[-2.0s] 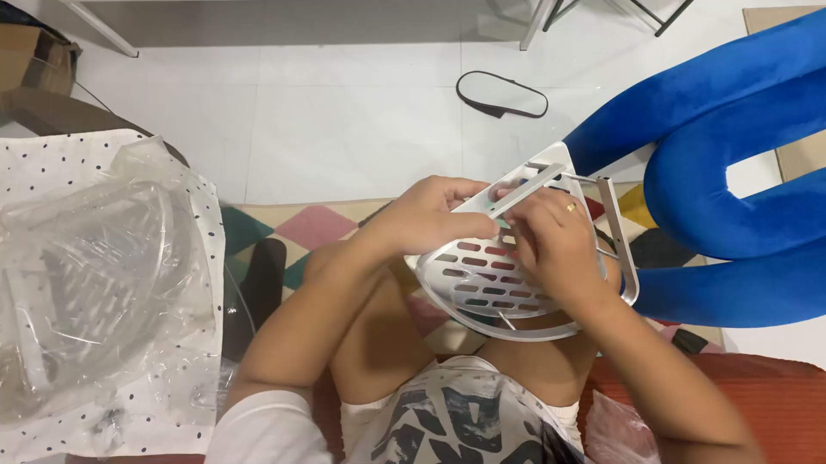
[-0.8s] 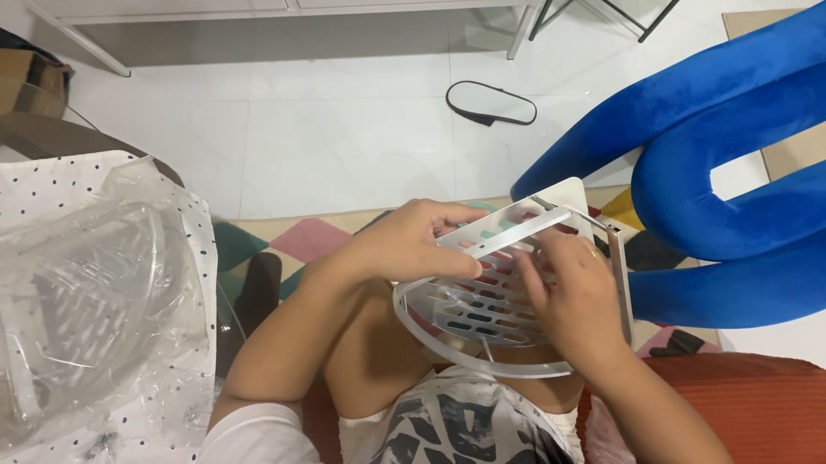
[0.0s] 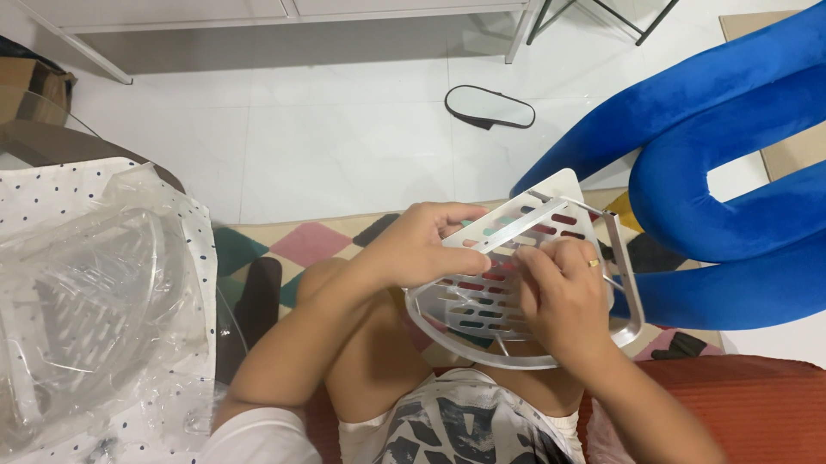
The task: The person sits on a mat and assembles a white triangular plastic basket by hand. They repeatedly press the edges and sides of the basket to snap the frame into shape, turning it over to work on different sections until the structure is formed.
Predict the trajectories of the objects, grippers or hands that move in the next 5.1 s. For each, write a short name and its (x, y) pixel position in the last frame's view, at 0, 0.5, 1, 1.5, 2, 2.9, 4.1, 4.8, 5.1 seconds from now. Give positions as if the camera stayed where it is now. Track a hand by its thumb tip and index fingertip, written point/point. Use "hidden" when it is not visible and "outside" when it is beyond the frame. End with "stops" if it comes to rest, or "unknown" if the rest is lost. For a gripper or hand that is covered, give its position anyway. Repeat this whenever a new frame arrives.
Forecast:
white triangular slotted corner basket: (519, 273) (557, 215) (544, 227) (554, 226) (559, 232) (580, 216) (571, 215) (570, 215) (570, 228)
left hand: (482, 266)/(496, 218) (484, 243)/(479, 173) (477, 259)/(488, 188) (503, 259)/(508, 190) (495, 260)/(500, 198) (540, 289)/(523, 206) (535, 286)/(525, 200) (533, 285)/(524, 200) (541, 294)/(539, 210)
right hand: (525, 266)/(520, 251) (534, 301)/(528, 293) (532, 224)/(548, 193) (530, 220)/(531, 214) (529, 260)/(527, 252) (527, 238)/(579, 219) (515, 258)/(521, 257) (531, 231)/(530, 236) (553, 237)/(543, 241)

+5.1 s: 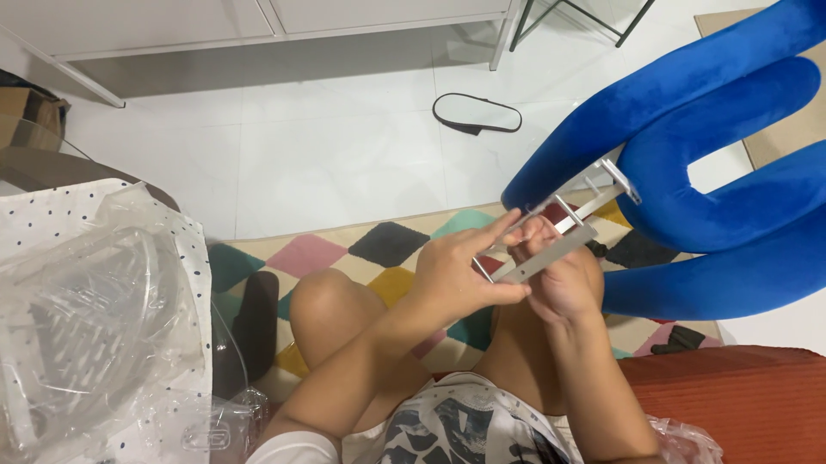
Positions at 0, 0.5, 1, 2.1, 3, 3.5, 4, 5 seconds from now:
white triangular slotted corner basket: (552, 226) (541, 225) (532, 234) (481, 223) (475, 226) stops
left hand: (525, 292)/(520, 209) (510, 283)/(504, 225) (498, 288)/(497, 235) (439, 251)/(438, 228) (422, 222)/(432, 223) (422, 218)/(431, 218) (424, 218)/(435, 219) (424, 231)/(435, 215)
right hand: (537, 235)/(529, 239) (536, 227)/(526, 242) (517, 240)/(506, 250) (450, 249)/(474, 209) (467, 258)/(466, 249) (449, 230)/(461, 223) (448, 246)/(450, 218) (490, 207)/(494, 203)

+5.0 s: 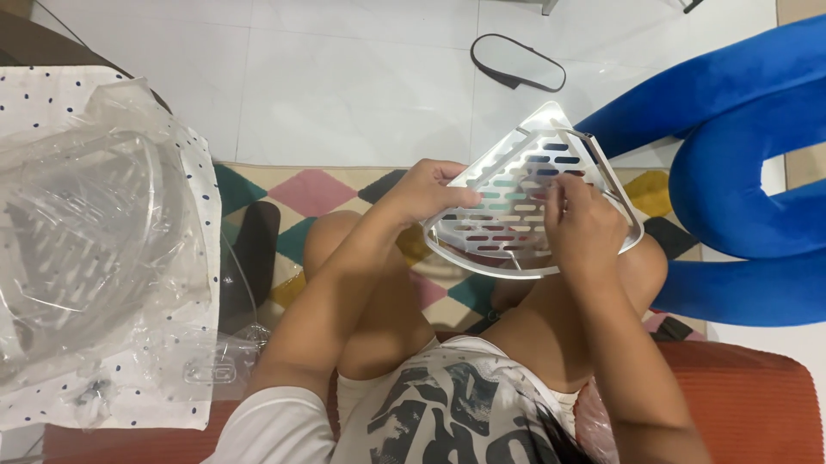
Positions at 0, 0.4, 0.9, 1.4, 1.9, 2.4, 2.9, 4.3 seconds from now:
right hand: (554, 184)/(560, 180) (570, 220)/(573, 222) (521, 196)/(549, 194) (574, 197)/(578, 207) (579, 185)/(573, 190) (524, 187)/(548, 174) (570, 184)/(573, 188) (547, 195)/(566, 202)

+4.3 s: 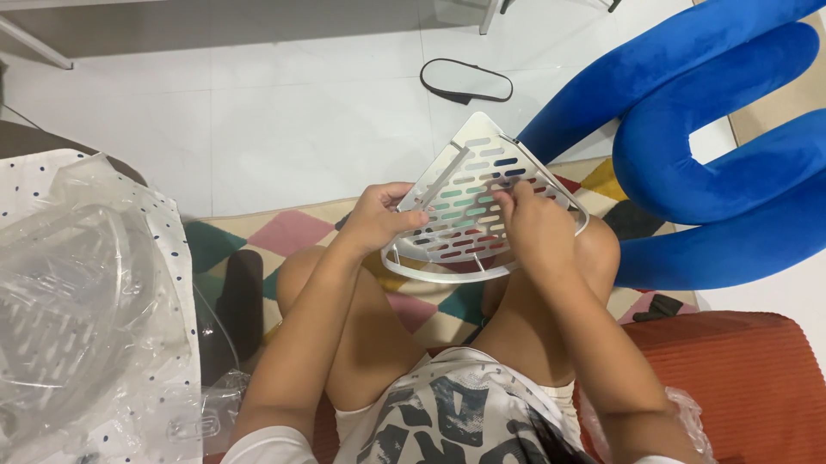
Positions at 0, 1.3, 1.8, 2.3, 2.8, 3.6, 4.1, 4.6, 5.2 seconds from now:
white triangular slotted corner basket: (480, 204) (484, 205) (488, 202) (489, 203) (478, 201) (483, 206) (484, 205) (488, 200) (502, 201)
left hand: (425, 217)/(431, 195) (425, 217)/(431, 198) (425, 208)/(432, 195) (426, 211)/(434, 194) (409, 203)/(422, 193) (417, 200)/(430, 195) (418, 195)/(429, 194) (419, 194)/(431, 192) (423, 204)/(435, 197)
right hand: (498, 194)/(519, 197) (590, 210)/(618, 188) (807, 260)/(823, 251) (748, 184)/(769, 170) (543, 182)/(553, 164) (538, 191)/(534, 163) (529, 182)/(525, 165) (574, 138)/(579, 141) (696, 82)/(690, 89)

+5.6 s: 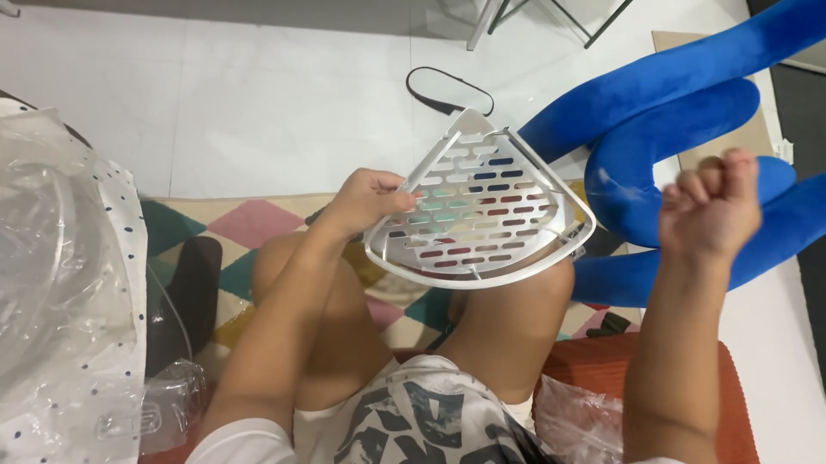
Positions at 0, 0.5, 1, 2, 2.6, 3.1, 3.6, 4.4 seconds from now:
white triangular slotted corner basket: (478, 206) (480, 201) (485, 199) (492, 196) (502, 199) (495, 203) (500, 201) (502, 196)
left hand: (412, 201)/(419, 198) (413, 203)/(418, 196) (421, 208)/(425, 195) (428, 221)/(431, 200) (431, 232)/(433, 214) stops
right hand: (742, 160)/(721, 175) (745, 304)/(730, 308) (522, 223)/(539, 206) (514, 206)/(522, 209) (571, 195)/(577, 196) (590, 206)/(598, 210) (532, 197)/(541, 199) (637, 201)/(635, 206)

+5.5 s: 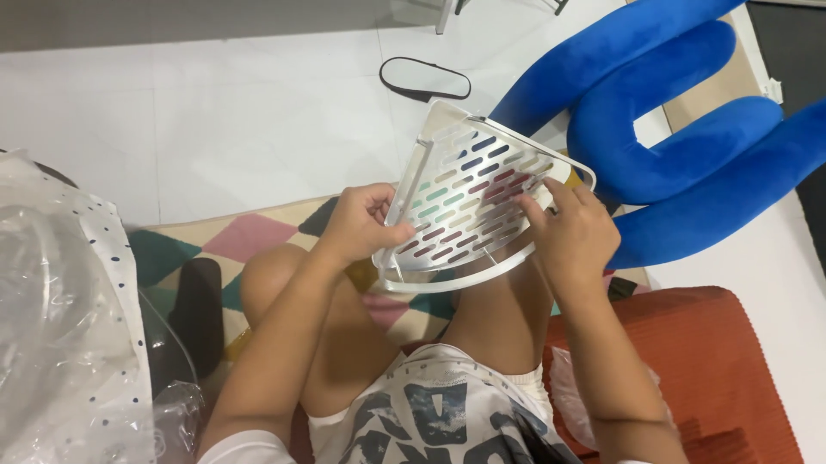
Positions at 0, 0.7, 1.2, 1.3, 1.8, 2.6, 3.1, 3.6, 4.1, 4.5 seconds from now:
white triangular slotted corner basket: (478, 200) (478, 199) (466, 196) (452, 200) (434, 185) (453, 163) (400, 147) (422, 148) (426, 146) (433, 145)
left hand: (409, 229)/(408, 215) (410, 249)/(406, 229) (393, 219)/(396, 204) (381, 196)/(387, 197) (379, 124)/(385, 134) (358, 131)/(368, 103) (317, 131)/(319, 112) (345, 139)/(351, 128) (356, 131)/(361, 124) (362, 124)/(366, 118)
right hand: (524, 197)/(549, 183) (561, 174)/(565, 179) (636, 154)/(629, 156) (596, 165)/(590, 163) (509, 234)/(500, 204) (525, 239)/(527, 240) (570, 224)/(562, 239) (509, 216)/(497, 206) (498, 215)/(497, 205) (504, 203)/(505, 206)

